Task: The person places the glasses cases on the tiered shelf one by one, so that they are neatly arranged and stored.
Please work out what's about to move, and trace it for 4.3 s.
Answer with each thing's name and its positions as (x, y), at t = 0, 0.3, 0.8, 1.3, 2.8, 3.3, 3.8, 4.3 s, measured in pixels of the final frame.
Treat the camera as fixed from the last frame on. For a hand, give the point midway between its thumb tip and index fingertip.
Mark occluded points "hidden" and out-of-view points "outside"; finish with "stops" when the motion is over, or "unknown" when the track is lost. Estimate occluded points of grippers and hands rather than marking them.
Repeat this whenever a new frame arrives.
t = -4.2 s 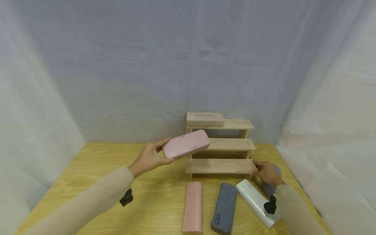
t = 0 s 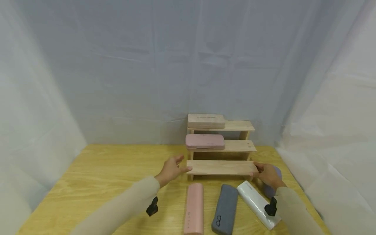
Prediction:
salmon pink long glasses case: (194, 209) (194, 209) (194, 209) (194, 209) (183, 203) (180, 200) stops
left hand: (183, 160) (185, 175) (191, 197) (190, 200) (172, 205) (164, 204) stops

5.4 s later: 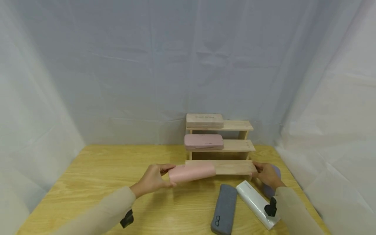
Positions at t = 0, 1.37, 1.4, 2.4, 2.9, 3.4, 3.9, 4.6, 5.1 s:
salmon pink long glasses case: (192, 173) (207, 166) stops
left hand: (172, 174) (187, 164) (187, 164) (185, 162) (185, 162) (185, 162) (182, 166) (185, 167) (185, 167)

